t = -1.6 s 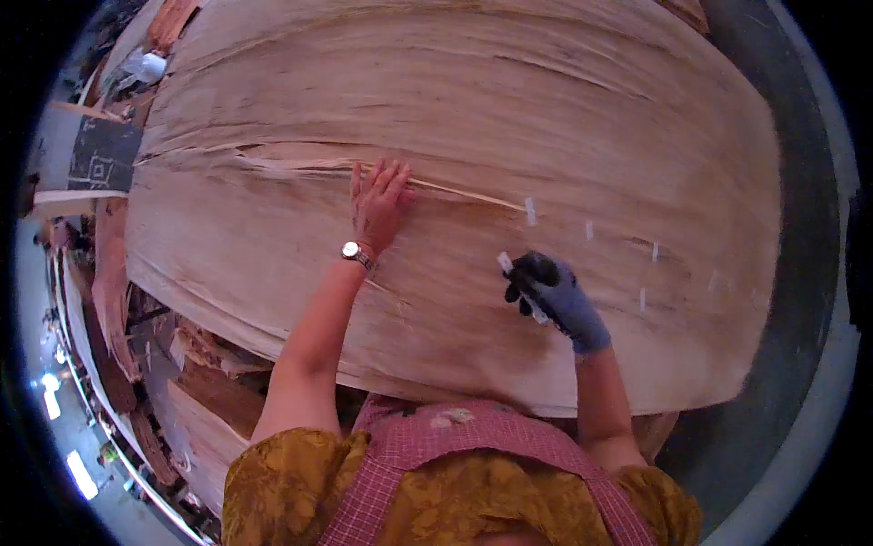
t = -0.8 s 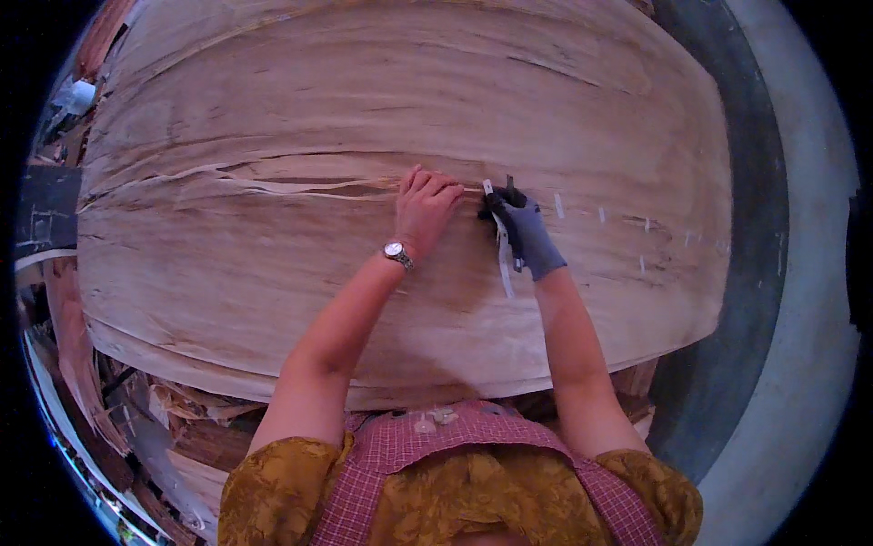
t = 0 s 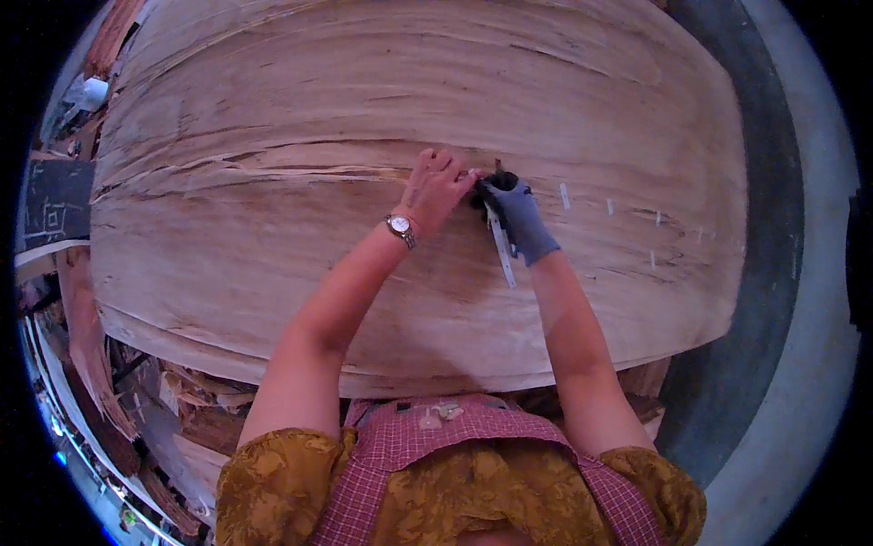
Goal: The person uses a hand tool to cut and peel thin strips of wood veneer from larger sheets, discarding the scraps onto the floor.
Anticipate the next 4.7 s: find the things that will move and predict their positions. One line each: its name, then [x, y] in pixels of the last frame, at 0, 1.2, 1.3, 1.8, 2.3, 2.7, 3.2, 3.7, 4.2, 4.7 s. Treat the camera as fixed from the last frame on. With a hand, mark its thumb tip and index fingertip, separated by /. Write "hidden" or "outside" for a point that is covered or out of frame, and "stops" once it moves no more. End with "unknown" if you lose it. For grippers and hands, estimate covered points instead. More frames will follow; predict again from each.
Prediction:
small metal utility knife: [503, 202] [517, 236] [501, 227] [474, 180] [478, 178] [438, 180] stops
strip of white tape: [498, 235] [484, 225] [466, 214] [447, 168] [452, 166] [411, 170] stops
left hand: [459, 186]/[481, 169] [407, 212]/[395, 163] [393, 213]/[380, 168] [354, 171]/[354, 165] [352, 164]/[339, 156] [345, 156]/[332, 149] [383, 211]/[368, 161] [377, 191]/[372, 167] [374, 178]/[362, 174] [360, 173]/[351, 163]
right hand: [480, 181]/[479, 183] [491, 225]/[489, 232] [473, 215]/[472, 220] [447, 163]/[445, 171] [452, 160]/[450, 164] [409, 163]/[410, 170] stops

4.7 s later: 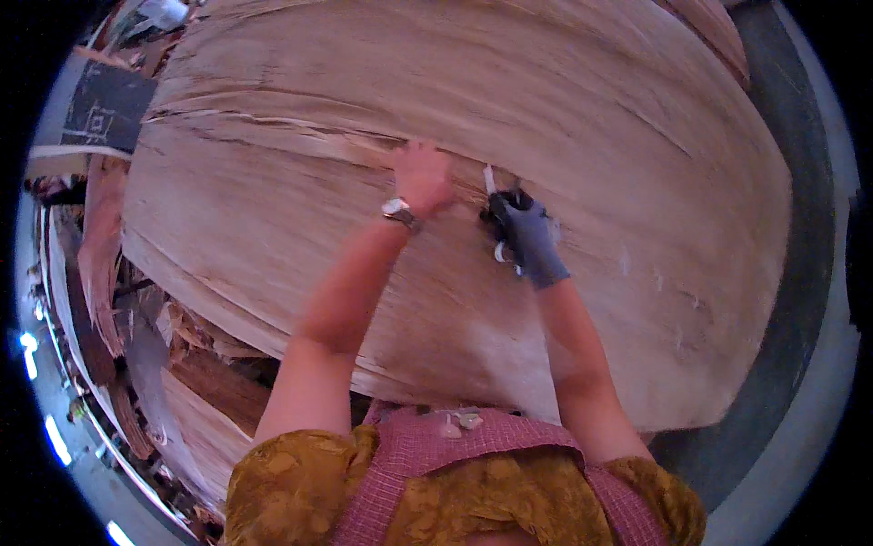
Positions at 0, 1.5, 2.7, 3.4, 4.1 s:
small metal utility knife: [517, 221] [503, 237] [566, 241] [670, 163] [482, 326]
strip of white tape: [494, 198] [483, 223] [552, 221] [659, 149] [462, 317]
left hand: [443, 187]/[436, 174] [462, 207]/[453, 192] [451, 252]/[478, 215] [629, 159]/[635, 150] [416, 197]/[402, 148]
right hand: [498, 197]/[495, 202] [483, 208]/[483, 223] [563, 233]/[564, 232] [660, 159]/[657, 151] [468, 322]/[471, 325]

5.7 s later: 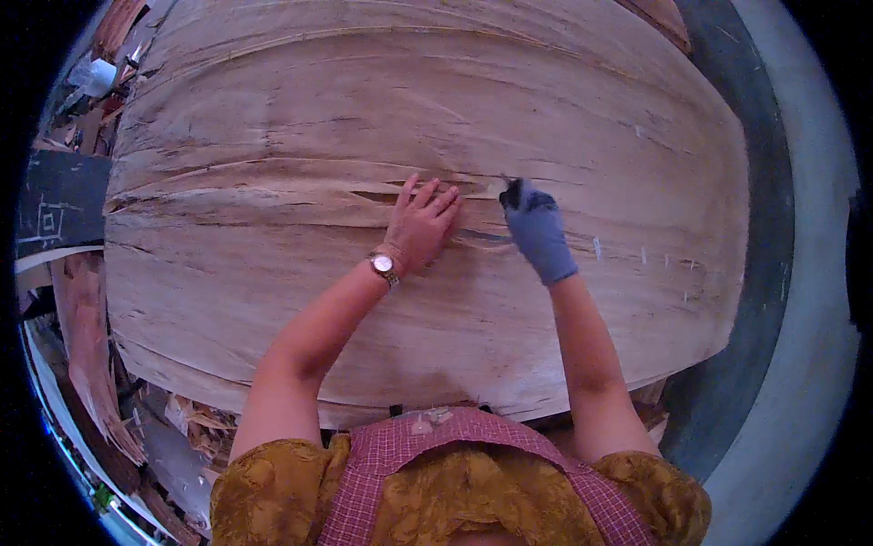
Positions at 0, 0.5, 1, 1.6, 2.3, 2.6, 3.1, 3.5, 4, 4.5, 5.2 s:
small metal utility knife: [511, 194] [519, 261] [517, 262] [494, 228] [529, 240] [515, 249] [502, 248] [489, 240] [543, 235] [500, 237] [412, 270]
strip of white tape: hidden [494, 239] [486, 236] [471, 214] [496, 212] [484, 225] [472, 224] [475, 227] [475, 237] [475, 237] hidden
left hand: [448, 222]/[458, 198] [448, 231]/[438, 219] [444, 228]/[431, 222] [452, 245]/[457, 227] [457, 237]/[450, 229] [457, 234]/[449, 226] [453, 227]/[454, 210] [450, 237]/[475, 215] [445, 235]/[472, 207] [421, 264]/[412, 219] [319, 342]/[288, 317]
right hand: [505, 196]/[513, 195] [505, 237]/[502, 240] [498, 236]/[495, 241] [481, 219]/[482, 228] [507, 219]/[505, 224] [496, 229]/[492, 232] [484, 228]/[485, 230] [482, 236]/[498, 233] [518, 225]/[536, 225] [493, 242]/[503, 241] [409, 273]/[413, 260]

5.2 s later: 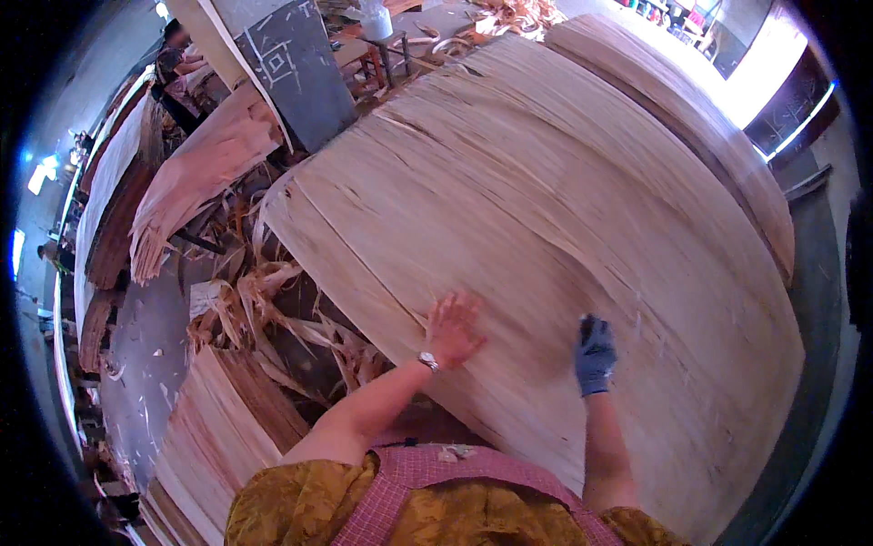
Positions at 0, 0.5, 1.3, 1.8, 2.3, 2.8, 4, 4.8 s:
small metal utility knife: [587, 328] [536, 326] [365, 249] [385, 220] [371, 236] [469, 166] [492, 150] [394, 176]
large cracked veneer sheet: [566, 266] [566, 266] [566, 266] [444, 178] [450, 178] [466, 168] [465, 160] [398, 170]
left hand: [483, 336]/[479, 301] [367, 274]/[354, 238] [300, 230]/[290, 213] [287, 229]/[287, 235] [279, 246]/[278, 252] [284, 226]/[286, 235] [276, 243]/[275, 248] [286, 227]/[286, 233]
right hand: [585, 328]/[592, 322] [530, 325]/[545, 313] [374, 256]/[370, 236] [389, 225]/[392, 206] [379, 241]/[380, 217] [468, 167]/[479, 154] [490, 154]/[498, 141] [392, 185]/[394, 170]

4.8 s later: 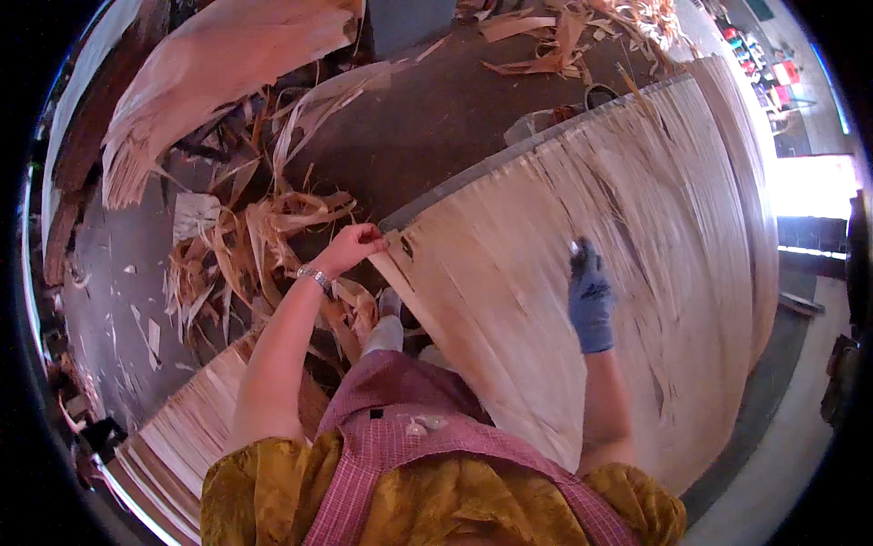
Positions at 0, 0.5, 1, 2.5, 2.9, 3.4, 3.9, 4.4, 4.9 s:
small metal utility knife: [577, 254] [417, 250] [425, 258] [566, 465] [572, 474] [578, 499] [575, 517] [579, 522] [584, 536]
large cracked veneer sheet: [600, 273] [595, 266] [642, 260] stops
long veneer strip: hidden [480, 391] [465, 382] [547, 474] [553, 483] [548, 490] [541, 505] [552, 511] [567, 508]
left hand: [385, 244]/[379, 245] [393, 242]/[384, 237] [400, 261]/[400, 241] [562, 434]/[530, 436] [566, 448]/[535, 453] [572, 476]/[545, 476] [571, 503]/[549, 499] [576, 507]/[555, 505] [579, 507]/[564, 499]
right hand: [572, 267]/[579, 245] [430, 273]/[434, 254] [443, 291]/[443, 263] [568, 473]/[576, 462] [572, 482]/[578, 470] [575, 504]/[581, 497] [572, 522]/[580, 516] [575, 528]/[584, 520] [580, 538]/[584, 533]

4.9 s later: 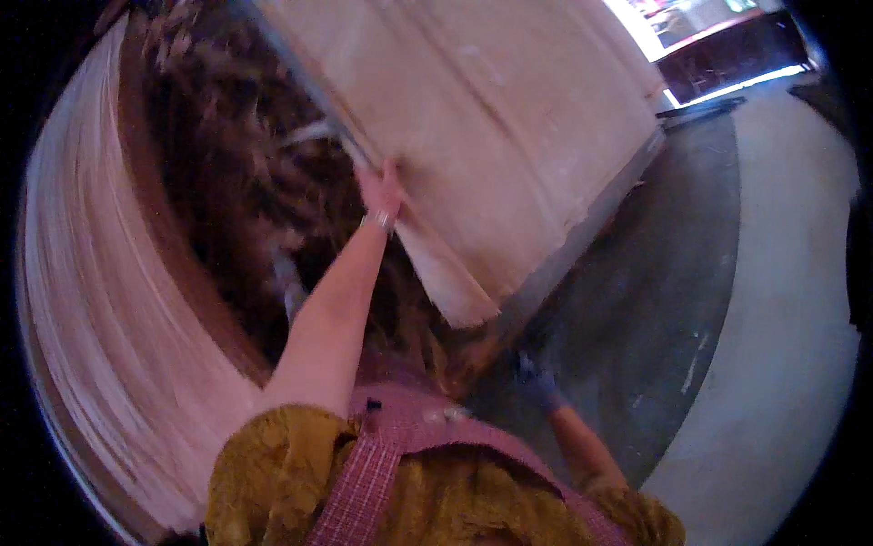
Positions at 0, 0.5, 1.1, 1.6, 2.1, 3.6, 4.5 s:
small metal utility knife: [522, 362] [495, 319] [284, 144] [165, 125] hidden hidden hidden
long veneer strip: [389, 198] [334, 192] [133, 151] hidden hidden hidden hidden
left hand: [392, 163]/[363, 161] [304, 188]/[313, 190] [82, 151]/[92, 146] unknown
right hand: [518, 371]/[520, 354] [488, 330]/[493, 320] [283, 159]/[289, 147] [167, 127]/[163, 128] [122, 73]/[120, 75] unknown

